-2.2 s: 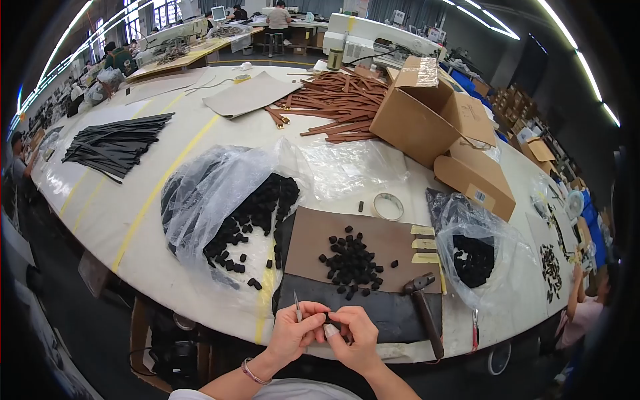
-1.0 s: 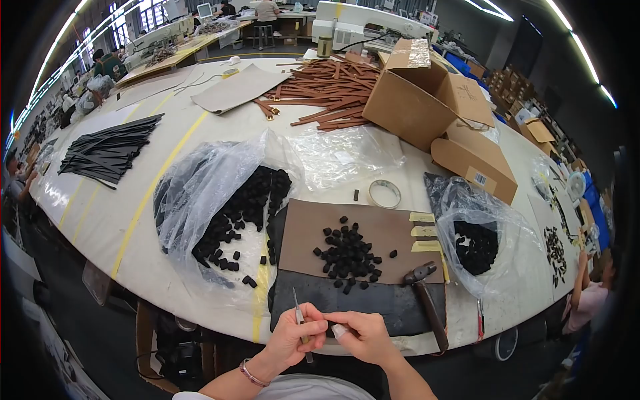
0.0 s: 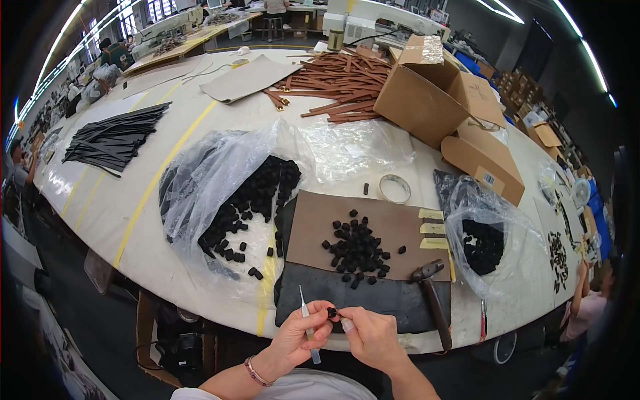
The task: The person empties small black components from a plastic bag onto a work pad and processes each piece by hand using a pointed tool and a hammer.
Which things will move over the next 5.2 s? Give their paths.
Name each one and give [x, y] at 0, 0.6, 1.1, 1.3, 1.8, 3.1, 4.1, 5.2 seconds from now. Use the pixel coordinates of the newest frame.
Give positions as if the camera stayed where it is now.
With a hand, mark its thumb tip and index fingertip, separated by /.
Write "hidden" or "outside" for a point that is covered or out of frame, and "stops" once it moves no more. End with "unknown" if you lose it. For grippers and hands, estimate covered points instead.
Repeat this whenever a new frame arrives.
slim pointed metal tool: [308, 324] [309, 324] [306, 324] [307, 323] [307, 323] [304, 332] [304, 342] [281, 311]
small black loop component: [332, 312] [334, 312] [333, 314] [335, 314] [335, 315] [335, 322] [332, 333] [324, 299]
left hand: [321, 309]/[329, 307] [323, 311]/[327, 309] [323, 311]/[325, 315] [324, 312]/[327, 314] [325, 313]/[326, 315] [334, 329]/[335, 320] [328, 336]/[328, 331] [297, 311]/[299, 306]
right hand: [348, 324]/[344, 313] [345, 321]/[343, 308] [351, 319]/[347, 307] [352, 323]/[345, 311] [353, 327]/[343, 312] [339, 326]/[344, 322] [344, 333]/[338, 334] [327, 298]/[334, 295]

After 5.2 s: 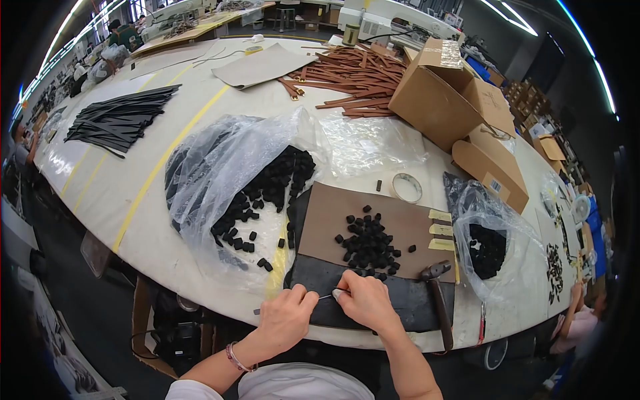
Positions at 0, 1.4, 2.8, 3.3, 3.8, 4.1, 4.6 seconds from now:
slim pointed metal tool: [292, 305] [294, 301] hidden hidden hidden [201, 323] [310, 306]
hammer with dark wooden handle: [440, 303] [372, 316] [426, 308] [434, 307] [447, 307] stops
right hand: [338, 293]/[345, 290] [374, 331]/[364, 301] [426, 319]/[433, 293] unknown

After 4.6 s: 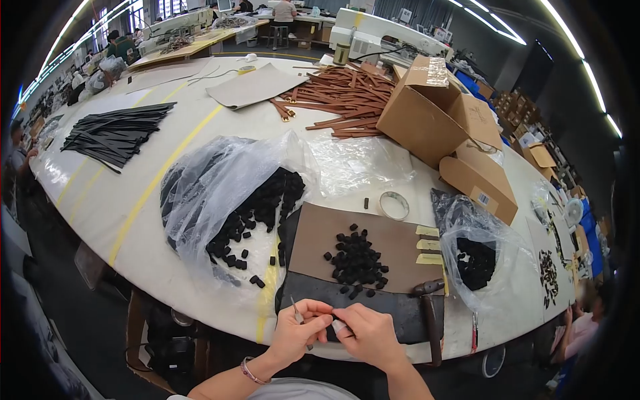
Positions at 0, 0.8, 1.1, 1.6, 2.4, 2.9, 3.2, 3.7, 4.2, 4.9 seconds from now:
slim pointed metal tool: [300, 320] [297, 328] [295, 328] [296, 329] [299, 344] [302, 343] [306, 349] [304, 345] [308, 354] [308, 358]
small black loop component: [333, 317] [324, 324] [324, 326] [326, 326] [331, 330] [336, 334] [336, 336] [336, 336] [334, 339] [333, 346]
left hand: [326, 315]/[328, 309] [316, 324]/[321, 315] [317, 324]/[321, 317] [317, 325]/[322, 319] [324, 332]/[331, 324] [332, 343]/[335, 332] [337, 344]/[335, 333] [336, 344]/[337, 332] [335, 343]/[334, 335] [335, 349]/[333, 338]
right hand: [341, 325]/[337, 312] [343, 332]/[341, 322] [341, 332]/[338, 325] [341, 334]/[338, 326] [334, 335]/[341, 333] [342, 337]/[347, 335] [340, 338]/[343, 336] [340, 340]/[345, 335] [342, 340]/[339, 339] [340, 346]/[337, 348]

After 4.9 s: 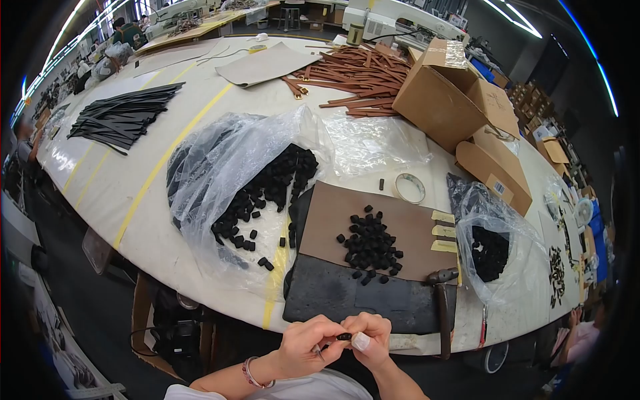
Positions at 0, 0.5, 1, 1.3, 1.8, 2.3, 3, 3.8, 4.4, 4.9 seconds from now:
slim pointed metal tool: [317, 349] [307, 337] [296, 336] [296, 331] [302, 335] [307, 331] [278, 304] [287, 299] stops
hammer with dark wooden handle: [443, 310] [443, 310] [443, 310] [443, 310] [443, 310] [443, 310] [443, 310] [443, 310] [397, 318] [384, 312]
small black loop component: [343, 336] [336, 327] [309, 310] [312, 309] [326, 319] [321, 318] [325, 291] stops
left hand: [345, 340]/[344, 328] [333, 334]/[334, 325] [300, 311]/[314, 311] [304, 310]/[316, 310] [326, 324]/[326, 318] [320, 327]/[321, 316] [299, 304]/[299, 295] [301, 303]/[310, 297] [303, 305]/[308, 301] [303, 305]/[306, 303]
right hand: [351, 337]/[348, 338] [343, 334]/[341, 337] [335, 328]/[332, 319] [336, 325]/[335, 318] [331, 324]/[337, 322] [331, 325]/[329, 312] [333, 291]/[340, 285] [348, 298]/[355, 281] [387, 331]/[396, 305] [370, 322]/[377, 282]

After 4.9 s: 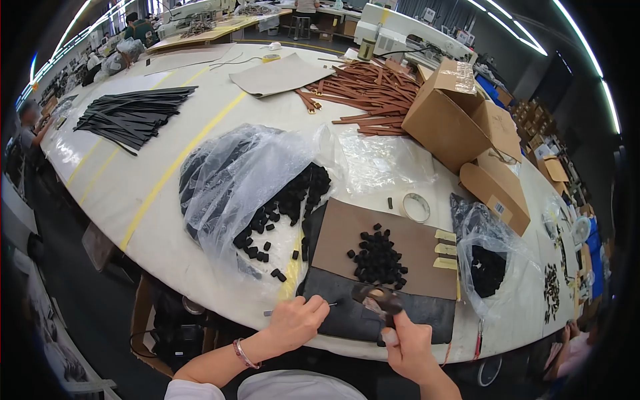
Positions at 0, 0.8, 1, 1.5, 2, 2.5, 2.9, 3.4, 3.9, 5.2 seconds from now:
slim pointed metal tool: [300, 309] [282, 304] [279, 307] [320, 308] [308, 287] [309, 279] [284, 316] [299, 324] [315, 315] [310, 332]
hammer with dark wooden handle: [392, 323] [408, 326] [389, 321] [436, 313] [442, 320] stops
left hand: [315, 315]/[317, 314] [295, 303]/[296, 296] [290, 308]/[292, 302] [336, 309]/[334, 299] [329, 287]/[326, 274] [328, 280]/[327, 266] [307, 311]/[308, 302] [321, 320]/[323, 318] [340, 317]/[339, 310] [322, 311]/[325, 313]
right hand: [380, 332]/[388, 296] [387, 335]/[397, 299] [378, 330]/[381, 301] [431, 324]/[443, 297] [383, 380]/[380, 380] [372, 362]/[372, 365] [373, 376]/[374, 380] [393, 305]/[397, 291] [349, 319]/[349, 305] [338, 325]/[338, 309]

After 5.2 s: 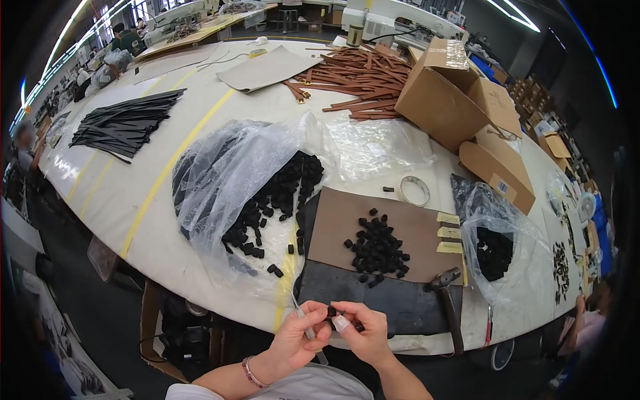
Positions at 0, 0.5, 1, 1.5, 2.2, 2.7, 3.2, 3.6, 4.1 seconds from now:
slim pointed metal tool: [307, 328] [302, 319] [301, 319] [300, 317] [300, 319] [303, 329] [301, 333] [301, 327] [306, 343]
small black loop component: [331, 311] [335, 311] [326, 309] [326, 308] [326, 310] [334, 316] [333, 321] [335, 324] [335, 330]
left hand: [319, 306]/[322, 307] [325, 311]/[327, 306] [316, 306]/[326, 300] [317, 307]/[325, 301] [318, 309]/[326, 303] [327, 319]/[333, 309] [332, 329]/[334, 315] [335, 330]/[338, 321] [334, 335]/[333, 328]
right hand: [336, 319]/[335, 303] [333, 318]/[337, 308] [343, 320]/[343, 306] [344, 318]/[340, 310] [347, 325]/[341, 312] [337, 320]/[346, 320] [337, 325]/[344, 323] [338, 327]/[343, 324] [343, 332]/[341, 334]

